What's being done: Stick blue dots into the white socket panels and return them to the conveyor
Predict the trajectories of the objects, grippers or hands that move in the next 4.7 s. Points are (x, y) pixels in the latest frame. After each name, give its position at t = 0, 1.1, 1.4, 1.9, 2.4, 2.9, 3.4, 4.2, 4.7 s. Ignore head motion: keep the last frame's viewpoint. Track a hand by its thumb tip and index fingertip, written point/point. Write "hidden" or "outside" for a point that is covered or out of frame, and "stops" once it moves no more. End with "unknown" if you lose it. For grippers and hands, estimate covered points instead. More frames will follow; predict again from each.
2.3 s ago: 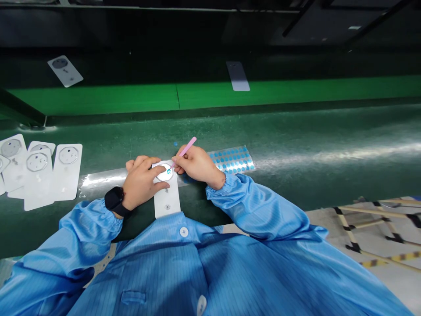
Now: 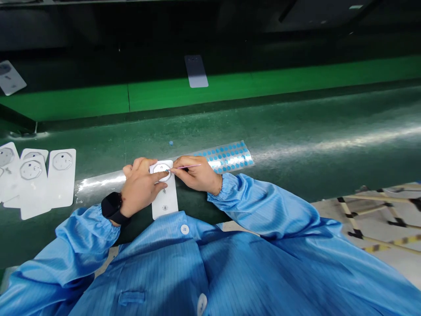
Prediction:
pink tweezers: (185, 168) (183, 168) (183, 169) (196, 149) (195, 141) (190, 143) (193, 136) (191, 144) (192, 146)
white socket panel: (164, 190) (163, 190) (163, 190) (163, 188) (109, 105) (82, 85) stops
white socket panel: (196, 71) (196, 71) (196, 71) (196, 71) (196, 71) (156, 58) (160, 111) (167, 192) (163, 189)
left hand: (163, 182)/(168, 176) (162, 183)/(167, 175) (162, 183)/(167, 175) (161, 183)/(161, 169) (100, 87)/(92, 73) (155, 87)/(144, 79) unknown
right hand: (170, 170)/(173, 174) (170, 170)/(174, 174) (170, 170)/(174, 175) (179, 149)/(183, 153) (181, 140)/(185, 144) (176, 141)/(180, 147) (178, 133)/(185, 139) (177, 153)/(182, 153) (176, 155)/(184, 155)

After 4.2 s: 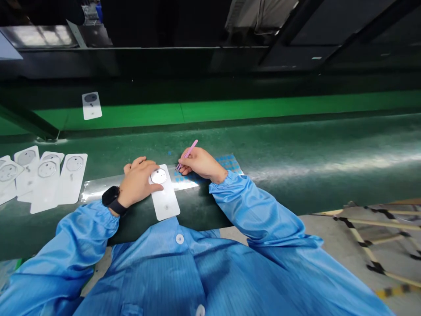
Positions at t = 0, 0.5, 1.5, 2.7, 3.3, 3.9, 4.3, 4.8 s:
pink tweezers: (187, 154) (188, 156) (181, 158) stops
blue dot sticker: hidden (178, 174) (165, 177) stops
left hand: (158, 184)/(158, 171) (159, 188)/(164, 176) (160, 191)/(155, 185) (160, 190)/(157, 185) (160, 190)/(158, 185) (160, 190)/(159, 184) (160, 189)/(164, 182) (158, 188)/(163, 181)
right hand: (175, 162)/(179, 162) (174, 164)/(181, 164) (167, 165)/(171, 169) (167, 165)/(171, 168) stops

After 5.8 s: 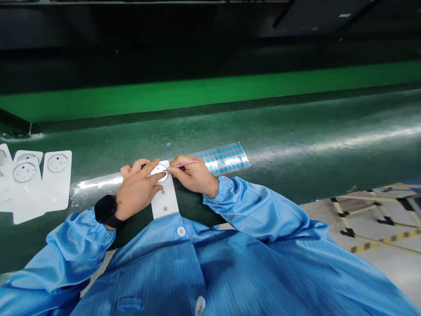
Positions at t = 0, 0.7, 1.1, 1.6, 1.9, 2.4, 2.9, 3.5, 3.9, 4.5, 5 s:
pink tweezers: (182, 165) (183, 163) (184, 163) (189, 151) (195, 143) (193, 145) (67, 180) (54, 158) (43, 159) (40, 170) (38, 180)
white socket panel: (164, 190) (164, 189) (165, 189) (163, 188) (155, 143) (105, 76) stops
pile of white socket panels: (28, 180) (28, 180) (28, 180) (28, 180) (28, 180) (28, 180) (2, 194) (25, 184) (25, 185) (18, 189) (6, 193)
left hand: (159, 184)/(165, 176) (159, 183)/(165, 176) (160, 183)/(165, 176) (158, 184)/(163, 172) (144, 140)/(152, 122) outside outside outside outside (10, 191)/outside (3, 192)/outside
right hand: (168, 168)/(172, 174) (167, 168)/(171, 172) (168, 167)/(171, 172) (171, 155)/(178, 158) (183, 143)/(187, 145) (179, 146)/(183, 149) (70, 195)/(78, 183) (61, 186)/(62, 155) (53, 182)/(63, 166) (36, 191)/(40, 173) (56, 193)/(25, 184)

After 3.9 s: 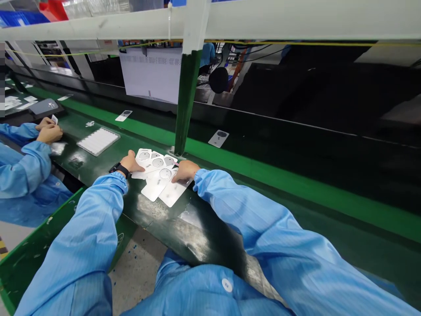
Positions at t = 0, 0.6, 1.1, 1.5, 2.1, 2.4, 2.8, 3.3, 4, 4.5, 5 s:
pink tweezers: (176, 167) (171, 172) (167, 176) (164, 179) hidden hidden hidden hidden hidden hidden (194, 168)
pile of white socket panels: (159, 174) (153, 173) (152, 173) (160, 175) (163, 180) (167, 180) (166, 183) (162, 183) (172, 181) (173, 180) (180, 179)
left hand: (143, 170)/(133, 156) (148, 171)/(135, 157) (148, 170)/(138, 164) (150, 164)/(144, 160) (155, 180)/(152, 163) (157, 180)/(153, 163) (156, 173)/(151, 162) (159, 164)/(153, 165) (171, 187)/(161, 165) (172, 176)/(167, 170) (165, 187)/(164, 178)
right hand: (172, 183)/(179, 176) (161, 181)/(165, 171) (171, 191)/(158, 174) (179, 192)/(165, 180) (187, 195)/(178, 183) (190, 197)/(179, 182) (189, 196)/(178, 183) (182, 188)/(168, 176) (178, 182)/(162, 168) (176, 181)/(171, 168) (188, 182)/(185, 167)

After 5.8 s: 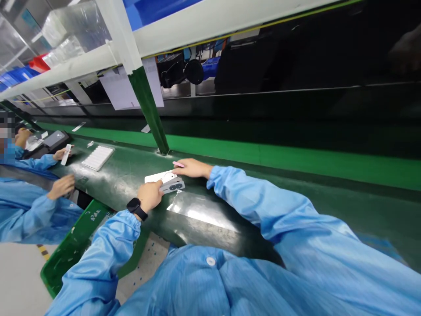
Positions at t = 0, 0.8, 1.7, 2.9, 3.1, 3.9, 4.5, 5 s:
pink tweezers: (180, 164) (167, 169) (176, 177) (294, 193) (288, 210) (296, 188) (265, 203) (267, 204)
pile of white socket panels: (166, 182) (166, 183) (163, 187) (152, 185) (155, 180) (152, 187) stops
left hand: (161, 193)/(162, 187) (158, 194)/(157, 185) (156, 193)/(152, 183) (154, 189)/(146, 182) (160, 187)/(151, 177) unknown
right hand: (172, 182)/(174, 174) (174, 179)/(172, 177) (174, 188)/(171, 183) (269, 199)/(274, 195) (273, 223)/(278, 209) (275, 184)/(274, 189) (250, 206)/(253, 209) (252, 207)/(256, 212)

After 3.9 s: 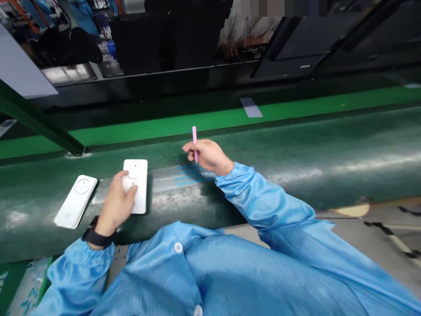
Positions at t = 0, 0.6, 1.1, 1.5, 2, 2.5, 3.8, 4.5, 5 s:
pink tweezers: (195, 145) (184, 164) (186, 164) (187, 161) (177, 163) stops
white socket panel: hidden (156, 197) (162, 200) stops
blue dot sticker: hidden hidden (179, 184) (179, 181) (166, 183) stops
right hand: (184, 147)/(185, 151) (177, 171)/(179, 172) (178, 171)/(181, 174) (176, 167)/(182, 172) (166, 170)/(168, 176) stops

